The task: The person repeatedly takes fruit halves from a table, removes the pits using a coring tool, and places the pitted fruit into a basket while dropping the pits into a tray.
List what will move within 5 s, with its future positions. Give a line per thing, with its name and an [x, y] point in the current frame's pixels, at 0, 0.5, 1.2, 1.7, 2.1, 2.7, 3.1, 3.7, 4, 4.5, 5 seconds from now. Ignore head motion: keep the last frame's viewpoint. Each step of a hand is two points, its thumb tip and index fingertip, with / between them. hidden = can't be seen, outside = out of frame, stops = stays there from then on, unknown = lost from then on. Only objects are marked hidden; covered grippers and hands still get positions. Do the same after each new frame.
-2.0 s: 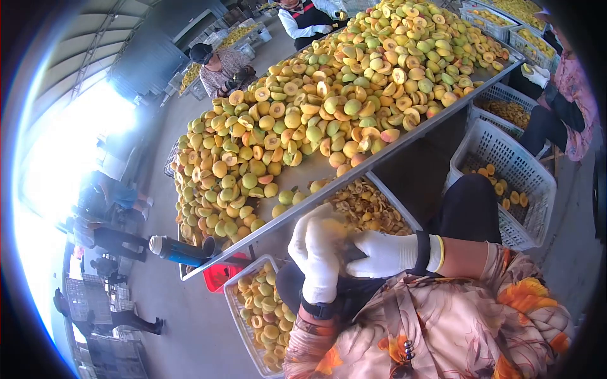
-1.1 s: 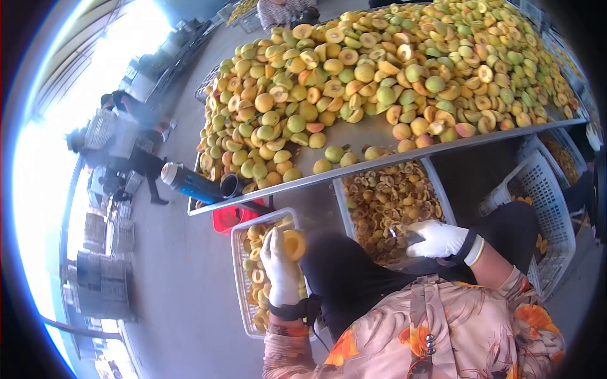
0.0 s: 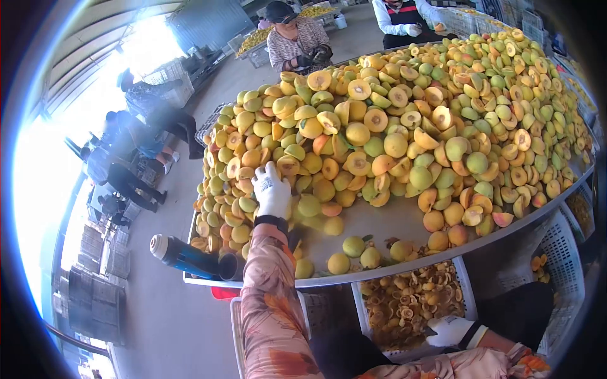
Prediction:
metal coring tool: [427, 331] [433, 331] outside outside outside outside [452, 359] [420, 345] [422, 340] [429, 325] [437, 327]
white basket of pitted peaches: [249, 336] [249, 336] [249, 336] [249, 336] [249, 336] [249, 336] [249, 336] [283, 354] [284, 352] [269, 346] [269, 346]
yellow peach half: [272, 171] [347, 262] [449, 372] outside outside [478, 377] [366, 364] hidden hidden hidden hidden
left hand: [284, 180]/[272, 165] [358, 264]/[348, 244] outside/[443, 348] outside/[441, 356] outside/[449, 362] [477, 375]/[486, 347] [335, 360]/[365, 336] [245, 377]/[237, 375] [260, 376]/[246, 372] [315, 264]/[309, 251] [393, 234]/[381, 223]
right hand: [428, 340]/[434, 331] [429, 340]/[434, 324] outside/[437, 377] outside/[432, 378] outside/[432, 378] outside [446, 376]/[449, 372] [418, 358]/[421, 350] [419, 355]/[422, 344] [425, 340]/[428, 323] [430, 338]/[433, 321]

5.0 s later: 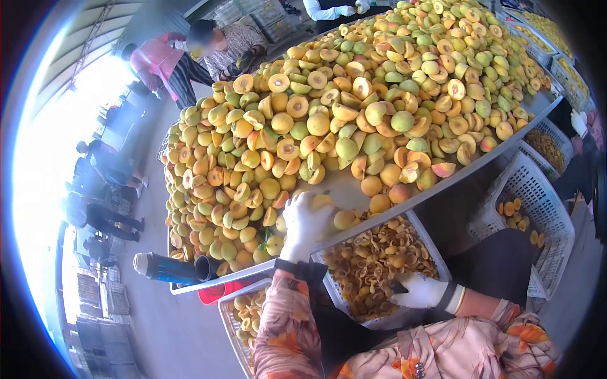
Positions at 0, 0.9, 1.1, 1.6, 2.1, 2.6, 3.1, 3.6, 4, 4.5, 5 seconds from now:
metal coring tool: [398, 287] [404, 325] [410, 333] [397, 336] [396, 337] [400, 355] [396, 303] [399, 296] stops
white basket of pitted peaches: [249, 322] [249, 322] [249, 322] [249, 322] [249, 322] [249, 322] [249, 322] [280, 340] [280, 340] [277, 341] [267, 345]
yellow peach half: [321, 202] [393, 317] [402, 329] [387, 324] [390, 331] [374, 319] hidden hidden hidden hidden hidden
left hand: [326, 205]/[314, 197] [375, 334]/[387, 302] [391, 339]/[405, 314] [377, 329]/[383, 302] [378, 327]/[399, 314] [329, 310]/[385, 299] [250, 362]/[257, 356] outside outside outside [278, 257]/[268, 245]
right hand: [392, 299]/[394, 282] [402, 333]/[399, 316] [412, 345]/[406, 328] [394, 349]/[381, 332] [395, 358]/[383, 349] [408, 378]/[407, 374] [400, 318]/[402, 303] [403, 308]/[398, 292] [400, 312]/[398, 299] [401, 310]/[397, 292] [398, 308]/[399, 292]

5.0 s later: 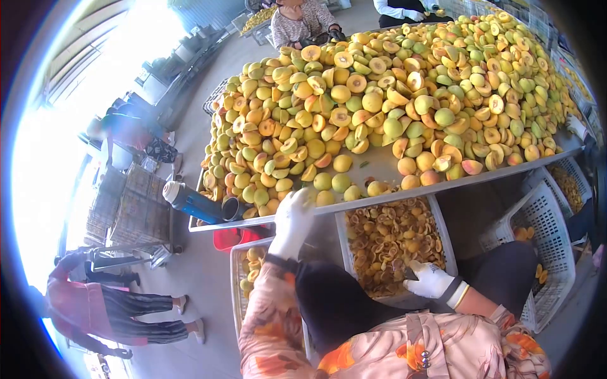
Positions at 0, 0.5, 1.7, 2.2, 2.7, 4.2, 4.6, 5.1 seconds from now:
metal coring tool: [409, 273] [412, 264] [385, 302] [381, 305] [392, 294] [405, 279] [394, 284] [398, 276]
yellow peach half: hidden [316, 169] [368, 281] [364, 282] [372, 276] hidden hidden hidden
left hand: [312, 204]/[305, 192] [333, 187]/[328, 164] [359, 282]/[371, 264] [352, 279]/[357, 262] [370, 274]/[380, 264] [237, 296]/[249, 291] [249, 296]/[244, 295] [261, 278]/[253, 272]
right hand: [406, 282]/[410, 268] [411, 274]/[409, 257] [377, 312]/[378, 294] [373, 321]/[366, 305] [388, 316]/[383, 287] [401, 294]/[407, 288] [392, 298]/[396, 285] [395, 286]/[404, 276]

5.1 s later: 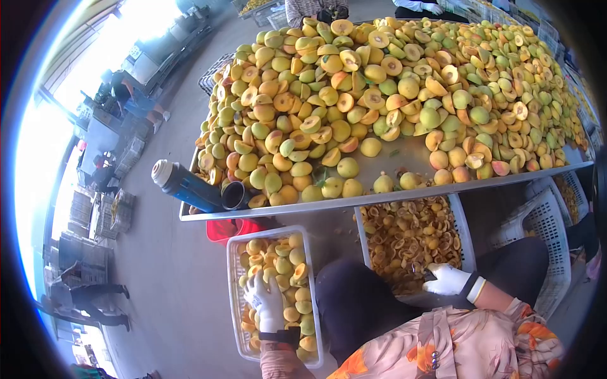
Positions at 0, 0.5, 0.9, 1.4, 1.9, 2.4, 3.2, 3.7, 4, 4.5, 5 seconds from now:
metal coring tool: [427, 275] [435, 266] [447, 253] [470, 291] [465, 307] [463, 301] [478, 312] [442, 278] [443, 270] [434, 272] [440, 268]
yellow-green peach half: [348, 168] [351, 158] [399, 197] [459, 275] [459, 293] [465, 279] [476, 286] [359, 286] hidden hidden hidden
left hand: [272, 279]/[262, 271] [364, 170]/[344, 153] [392, 192]/[400, 183] [466, 281]/[460, 245] [462, 301]/[465, 271] [466, 281]/[469, 260] [486, 275]/[487, 264] [318, 282]/[365, 261] [235, 296]/[241, 289] [282, 245]/[265, 234] [291, 239]/[274, 227]
right hand: [426, 285]/[431, 275] [435, 275]/[432, 262] [445, 265]/[448, 251] [461, 302]/[469, 281] [456, 322]/[462, 304] [455, 312]/[458, 296] [477, 335]/[476, 334] [443, 296]/[438, 284] [442, 278]/[446, 263] [433, 280]/[437, 268] [439, 277]/[443, 268]

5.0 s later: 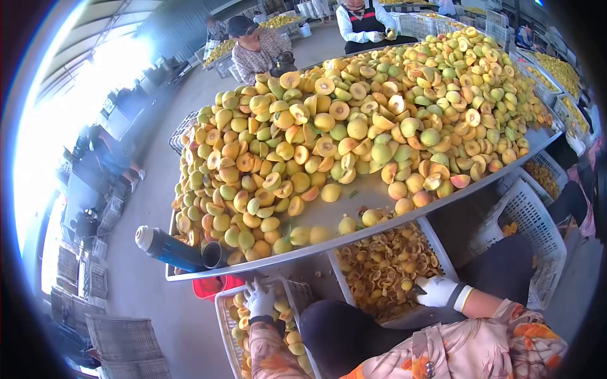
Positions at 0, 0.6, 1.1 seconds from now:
metal coring tool: [418, 289] [419, 281] [439, 248]
white basket of pitted peaches: [263, 330] [273, 320] [273, 320]
yellow peach half: hidden [306, 187] [401, 239]
left hand: [272, 288]/[254, 279] [316, 198]/[312, 190] [393, 256]/[402, 234]
right hand: [419, 298]/[422, 288] [421, 287]/[422, 280] [431, 255]/[426, 261]

